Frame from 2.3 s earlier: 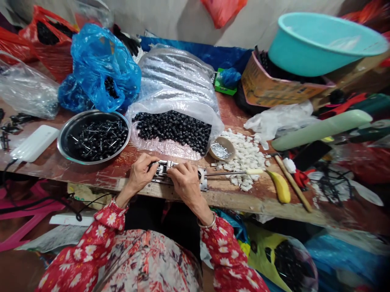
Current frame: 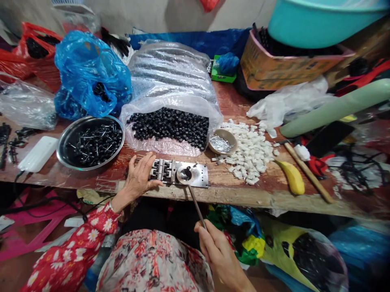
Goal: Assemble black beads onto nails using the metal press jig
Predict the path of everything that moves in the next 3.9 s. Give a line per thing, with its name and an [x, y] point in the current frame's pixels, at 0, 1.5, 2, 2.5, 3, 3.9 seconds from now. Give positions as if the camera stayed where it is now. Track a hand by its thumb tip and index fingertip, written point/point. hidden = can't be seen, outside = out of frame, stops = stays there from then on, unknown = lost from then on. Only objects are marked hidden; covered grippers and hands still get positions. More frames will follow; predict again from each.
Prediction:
metal press lever with cream handle: [203, 222] [234, 195] [235, 194] [234, 195] [235, 187] [237, 166]
left hand: [163, 184]/[157, 155] [158, 172]/[159, 172] [103, 144]/[105, 145] [119, 182]/[118, 179] [111, 181]/[114, 182] [154, 141]/[154, 138]
right hand: [198, 225]/[195, 234] [224, 192]/[230, 196] [226, 191]/[229, 192] [225, 192]/[228, 188] [219, 186]/[223, 179] [182, 143]/[183, 143]

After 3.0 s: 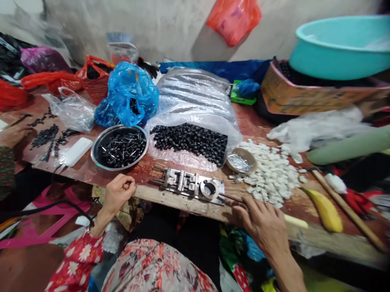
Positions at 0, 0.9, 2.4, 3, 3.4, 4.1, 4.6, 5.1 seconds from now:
metal press lever with cream handle: [256, 208] [258, 186] stops
left hand: [133, 182]/[135, 183] [174, 150]/[173, 148] [176, 177]/[174, 178] [175, 181]/[172, 182] [174, 180]/[173, 181] [170, 153]/[170, 152] [172, 156]/[174, 154] [175, 174]/[178, 172]
right hand: [237, 205]/[242, 198] [200, 156]/[200, 156] [192, 185]/[188, 185] [192, 185]/[189, 186] [192, 185]/[190, 187] [213, 158]/[207, 158] [205, 163]/[204, 164] [194, 175]/[194, 178]

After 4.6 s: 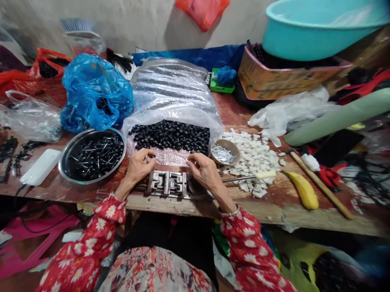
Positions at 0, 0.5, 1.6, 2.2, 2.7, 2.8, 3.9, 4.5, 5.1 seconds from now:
metal press lever with cream handle: [243, 178] [243, 178] [243, 178] [243, 178] [243, 178] [243, 178] [243, 178] [243, 178] [243, 199]
left hand: [153, 158]/[156, 155] [158, 178]/[160, 176] [156, 176]/[159, 174] [156, 176]/[158, 174] [156, 176]/[158, 173] [156, 176]/[158, 173] [154, 177]/[157, 173] [155, 179]/[157, 176] [166, 182]/[166, 178]
right hand: [188, 161]/[187, 163] [178, 176]/[178, 179] [176, 176]/[176, 178] [219, 146]/[213, 148] [224, 147]/[220, 149] [223, 148]/[220, 151] [169, 183]/[167, 186] [193, 178]/[190, 175] [247, 200]/[245, 195]

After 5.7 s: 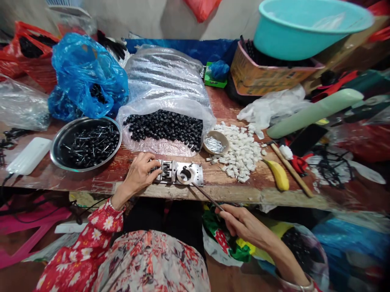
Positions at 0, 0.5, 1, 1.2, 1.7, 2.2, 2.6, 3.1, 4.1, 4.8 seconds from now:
metal press lever with cream handle: [218, 206] [218, 207] [210, 216] [211, 217] [209, 216] [206, 217] [202, 220] [188, 220] [198, 221] [228, 185]
bunch of nails fitted with black beads: [162, 171] [162, 171] [162, 171] [162, 171] [162, 171] [162, 171] [162, 171] [162, 171] [150, 172] [151, 166]
left hand: [161, 169]/[160, 167] [161, 171]/[161, 166] [161, 171]/[160, 167] [160, 171]/[159, 166] [145, 158]/[149, 152] [141, 150]/[150, 147] [139, 150]/[150, 147] [135, 153]/[148, 142] [151, 175]/[154, 169] [155, 168]/[154, 166]
right hand: [218, 210]/[220, 221] [217, 212]/[220, 221] [208, 218]/[206, 229] [208, 218]/[204, 227] [208, 218]/[205, 228] [205, 219]/[202, 231] [201, 222]/[198, 234] [184, 221]/[179, 230] [193, 222]/[191, 231] [216, 180]/[217, 180]

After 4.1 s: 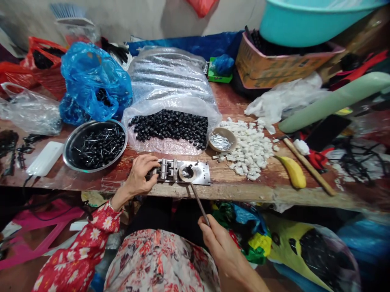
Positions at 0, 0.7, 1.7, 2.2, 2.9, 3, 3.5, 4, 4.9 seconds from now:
metal press lever with cream handle: [206, 220] [236, 182] [236, 163] stops
left hand: [157, 175]/[160, 168] [160, 167]/[159, 165] [155, 148]/[158, 145] [189, 143]/[192, 144] [176, 147]/[175, 148] [169, 155]/[168, 155] [160, 171]/[161, 168] [158, 173]/[158, 170] [159, 171]/[161, 171]
right hand: [200, 221]/[199, 229] [223, 178]/[225, 178] [197, 144]/[195, 144] [200, 145]/[197, 145] [193, 165]/[191, 165] [188, 170]/[186, 170] [176, 172]/[176, 173] [177, 172]/[177, 176] [176, 173]/[175, 173]

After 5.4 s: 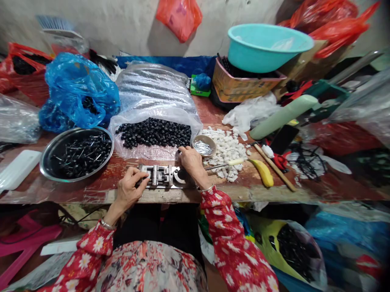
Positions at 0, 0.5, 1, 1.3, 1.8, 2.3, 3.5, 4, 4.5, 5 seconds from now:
left hand: [147, 178]/[147, 175] [144, 176]/[146, 174] [155, 162]/[155, 154] [154, 158]/[153, 155] [146, 163]/[146, 160] [144, 172]/[147, 169] stops
right hand: [183, 153]/[179, 152] [179, 152]/[176, 153] [154, 160]/[151, 160] [154, 165]/[149, 158] [168, 166]/[164, 166] [164, 170]/[161, 172] [163, 169]/[163, 169] [202, 146]/[196, 146] [196, 141]/[194, 144] [204, 139]/[203, 142]

